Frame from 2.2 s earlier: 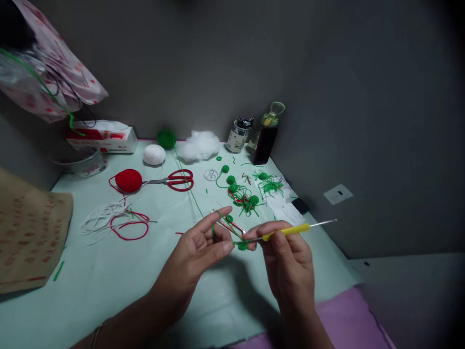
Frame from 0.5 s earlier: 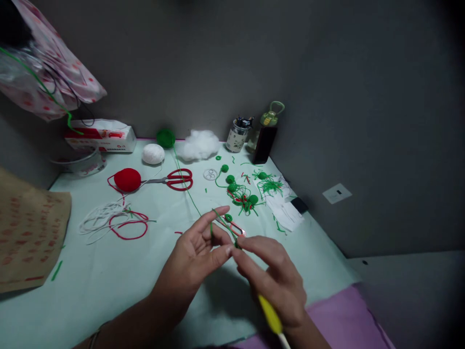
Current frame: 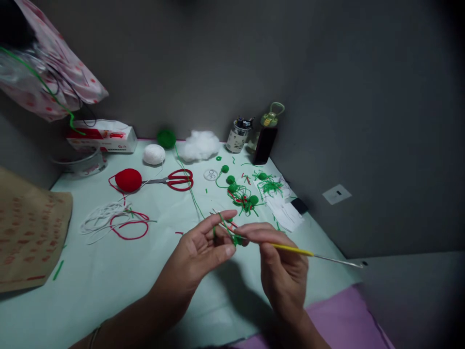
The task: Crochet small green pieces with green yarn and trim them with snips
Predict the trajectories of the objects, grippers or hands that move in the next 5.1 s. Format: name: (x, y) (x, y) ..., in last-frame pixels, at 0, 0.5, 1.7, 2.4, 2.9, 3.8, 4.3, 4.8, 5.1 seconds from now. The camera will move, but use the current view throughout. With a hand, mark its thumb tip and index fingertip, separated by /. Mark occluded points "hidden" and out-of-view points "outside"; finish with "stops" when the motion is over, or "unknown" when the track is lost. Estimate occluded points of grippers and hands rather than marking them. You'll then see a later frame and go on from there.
yellow-handled crochet hook: (289, 249) (289, 290) (291, 237) (283, 229) (292, 233) (274, 320) (297, 252) (264, 284) (279, 266)
right hand: (263, 242)/(249, 239) (253, 259)/(244, 246) (280, 234)/(265, 235) (273, 228)/(260, 232) (274, 233)/(260, 235) (239, 266)/(229, 257) (269, 245)/(253, 244) (239, 254)/(230, 246) (244, 250)/(236, 245)

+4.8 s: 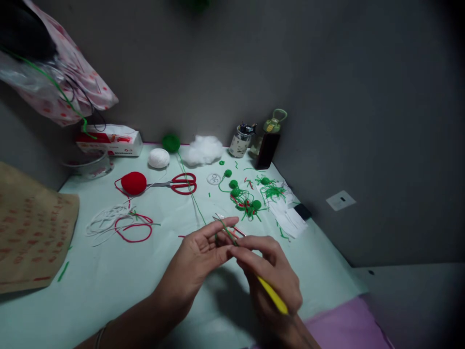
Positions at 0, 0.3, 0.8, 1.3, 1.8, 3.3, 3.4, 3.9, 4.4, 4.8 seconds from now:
yellow-handled crochet hook: (270, 291) (285, 273) (300, 279) (309, 268) (302, 256) (305, 264) (309, 266) (305, 262) (290, 263) (307, 266)
small green crochet piece: (237, 246) (242, 254) (240, 250) (241, 251) (241, 253) (239, 254) (239, 254) (245, 256) (240, 253) (233, 246)
left hand: (240, 243)/(239, 217) (239, 241)/(244, 225) (242, 240)/(241, 220) (243, 241)/(241, 216) (243, 246)/(242, 221) (240, 243)/(242, 224) (240, 245)/(243, 225) (246, 253)/(245, 230) (242, 243)/(245, 228) (238, 238)/(241, 227)
right hand: (244, 260)/(235, 251) (249, 256)/(241, 250) (265, 261)/(259, 252) (275, 253)/(266, 251) (278, 249)/(268, 249) (281, 253)/(271, 252) (281, 256)/(273, 254) (279, 252)/(269, 253) (258, 251)/(249, 250) (270, 251)/(263, 248)

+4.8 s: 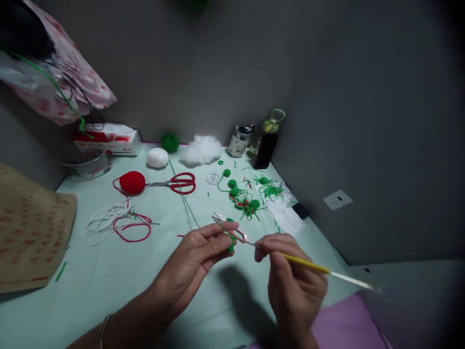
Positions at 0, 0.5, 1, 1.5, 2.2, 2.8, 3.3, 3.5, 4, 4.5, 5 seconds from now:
yellow-handled crochet hook: (304, 263) (281, 285) (286, 270) (282, 235) (300, 268) (258, 323) (291, 274) (287, 287) (291, 265) (284, 263) (299, 257)
left hand: (236, 236)/(239, 225) (242, 245)/(233, 211) (240, 242)/(234, 215) (238, 239)/(238, 216) (237, 238)/(234, 217) (230, 233)/(227, 212) (233, 234)/(228, 210) (234, 237)/(229, 213) (232, 235)/(229, 212) (239, 241)/(235, 214) (236, 236)/(237, 221)
right hand: (268, 248)/(261, 245) (246, 254)/(240, 246) (249, 248)/(245, 240) (270, 231)/(260, 232) (267, 253)/(256, 249) (235, 267)/(222, 257) (259, 255)/(250, 250) (252, 260)/(242, 252) (263, 252)/(254, 246) (249, 250)/(240, 245) (271, 246)/(264, 243)

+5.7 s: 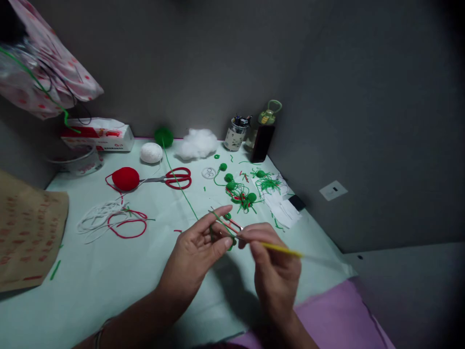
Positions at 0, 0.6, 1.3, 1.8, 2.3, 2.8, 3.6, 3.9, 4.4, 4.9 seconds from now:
yellow-handled crochet hook: (280, 249) (280, 230) (299, 278) (298, 246) (297, 276) (297, 250) (282, 244) (279, 240) (289, 243) (289, 241)
left hand: (235, 235)/(230, 207) (238, 240)/(235, 209) (237, 241)/(234, 210) (236, 237)/(236, 213) (240, 245)/(236, 214) (237, 238)/(241, 218) (239, 241)/(240, 222) (241, 242)/(238, 216) (232, 230)/(235, 215) (231, 229)/(234, 211)
right hand: (250, 240)/(239, 236) (268, 229)/(255, 230) (260, 259)/(252, 249) (274, 241)/(260, 239) (256, 257)/(244, 250) (268, 240)/(258, 238) (255, 238)/(246, 237) (254, 235)/(245, 234) (267, 235)/(258, 232) (269, 234)/(259, 234)

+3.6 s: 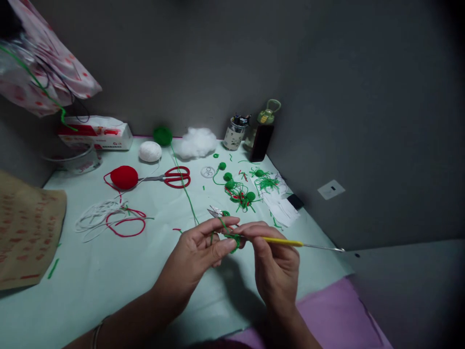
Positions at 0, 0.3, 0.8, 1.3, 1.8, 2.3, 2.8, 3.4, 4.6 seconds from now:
yellow-handled crochet hook: (280, 241) (278, 237) (287, 241) (286, 239) (284, 233) (281, 236) (283, 228) (290, 297) (283, 268)
small green crochet piece: (237, 241) (235, 239) (226, 236) (226, 235) (228, 235) (237, 236) (236, 241) (227, 238) (231, 237)
left hand: (238, 239)/(239, 220) (240, 240)/(237, 214) (230, 228)/(234, 213) (230, 227)/(233, 209) (230, 227)/(232, 209) (240, 238)/(238, 211) (233, 237)/(235, 214) (227, 238)/(224, 206) (231, 229)/(235, 214)
right hand: (254, 236)/(244, 235) (252, 233)/(244, 232) (265, 233)/(257, 230) (268, 232)/(257, 232) (269, 228)/(257, 230) (258, 230)/(252, 228) (271, 228)/(255, 230) (254, 265)/(238, 256) (251, 246)/(239, 239)

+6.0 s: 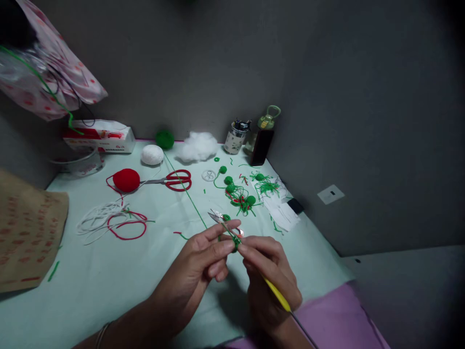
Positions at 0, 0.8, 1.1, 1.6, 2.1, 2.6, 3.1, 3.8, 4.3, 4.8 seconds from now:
yellow-handled crochet hook: (276, 292) (290, 250) (288, 246) (283, 265) (286, 271) (283, 234) (299, 265) (290, 270) (275, 275) (255, 285)
left hand: (237, 238)/(240, 222) (232, 234)/(235, 215) (237, 238)/(239, 216) (234, 234)/(237, 220) (242, 244)/(235, 212) (238, 243)/(238, 217) (237, 242)/(233, 216) (236, 239)/(236, 215) stops
right hand: (250, 258)/(242, 250) (270, 243)/(259, 240) (269, 242)/(257, 241) (251, 249)/(244, 239) (250, 247)/(245, 239) (272, 233)/(258, 235) (262, 254)/(250, 249) (258, 253)/(246, 244) (243, 253)/(233, 245) (238, 252)/(230, 241)

